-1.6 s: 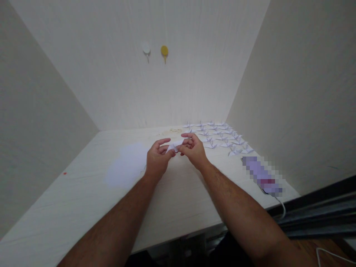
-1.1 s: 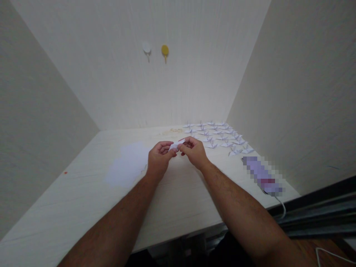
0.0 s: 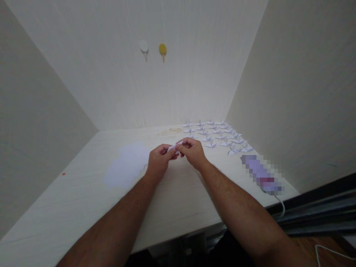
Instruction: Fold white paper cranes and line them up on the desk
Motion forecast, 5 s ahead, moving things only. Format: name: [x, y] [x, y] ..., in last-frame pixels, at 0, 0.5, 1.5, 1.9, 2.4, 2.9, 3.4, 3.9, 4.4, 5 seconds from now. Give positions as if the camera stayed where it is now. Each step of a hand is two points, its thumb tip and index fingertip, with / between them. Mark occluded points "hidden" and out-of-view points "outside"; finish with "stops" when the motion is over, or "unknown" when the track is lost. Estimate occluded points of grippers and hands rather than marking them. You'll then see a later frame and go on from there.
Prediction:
left hand: [178, 148]/[176, 150] [178, 150]/[175, 151] [178, 149]/[176, 152] [178, 150]/[176, 152] [172, 147]/[169, 145] [176, 150]/[172, 147] stops
right hand: [176, 146]/[178, 147] [177, 145]/[178, 147] [178, 144]/[179, 147] [181, 143]/[181, 145] [178, 146]/[179, 146] [177, 149]/[174, 147] [177, 151]/[177, 151] stops

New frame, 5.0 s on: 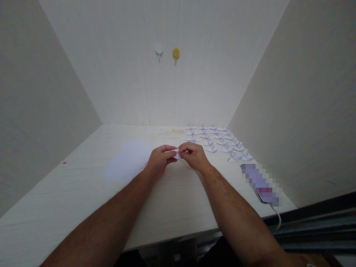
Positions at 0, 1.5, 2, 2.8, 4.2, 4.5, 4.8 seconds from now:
right hand: [181, 153]/[179, 154] [179, 152]/[182, 148] [180, 152]/[186, 147] [181, 150]/[180, 144] [180, 153]/[176, 155] [178, 152]/[178, 151] [179, 150]/[180, 149]

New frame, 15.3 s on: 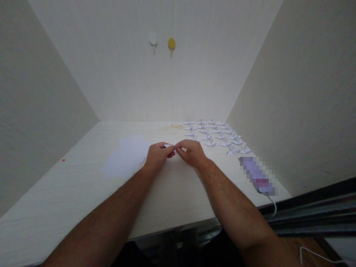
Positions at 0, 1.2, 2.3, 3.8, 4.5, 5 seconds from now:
left hand: [176, 146]/[174, 148] [177, 145]/[174, 144] [177, 145]/[175, 146] [175, 144]/[173, 141] [173, 144]/[168, 140] [177, 147]/[172, 142]
right hand: [177, 148]/[174, 150] [178, 145]/[178, 145] [177, 146]/[178, 148] [177, 144]/[179, 147] [178, 143]/[180, 139] [178, 144]/[180, 141]

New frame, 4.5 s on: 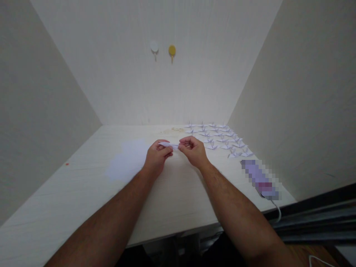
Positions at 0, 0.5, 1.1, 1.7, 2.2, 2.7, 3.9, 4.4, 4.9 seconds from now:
left hand: [174, 148]/[169, 144] [178, 150]/[172, 146] [177, 152]/[174, 145] [177, 150]/[176, 147] [177, 149]/[176, 149] stops
right hand: [179, 146]/[180, 143] [178, 148]/[180, 145] [178, 148]/[182, 145] [179, 149]/[181, 148] stops

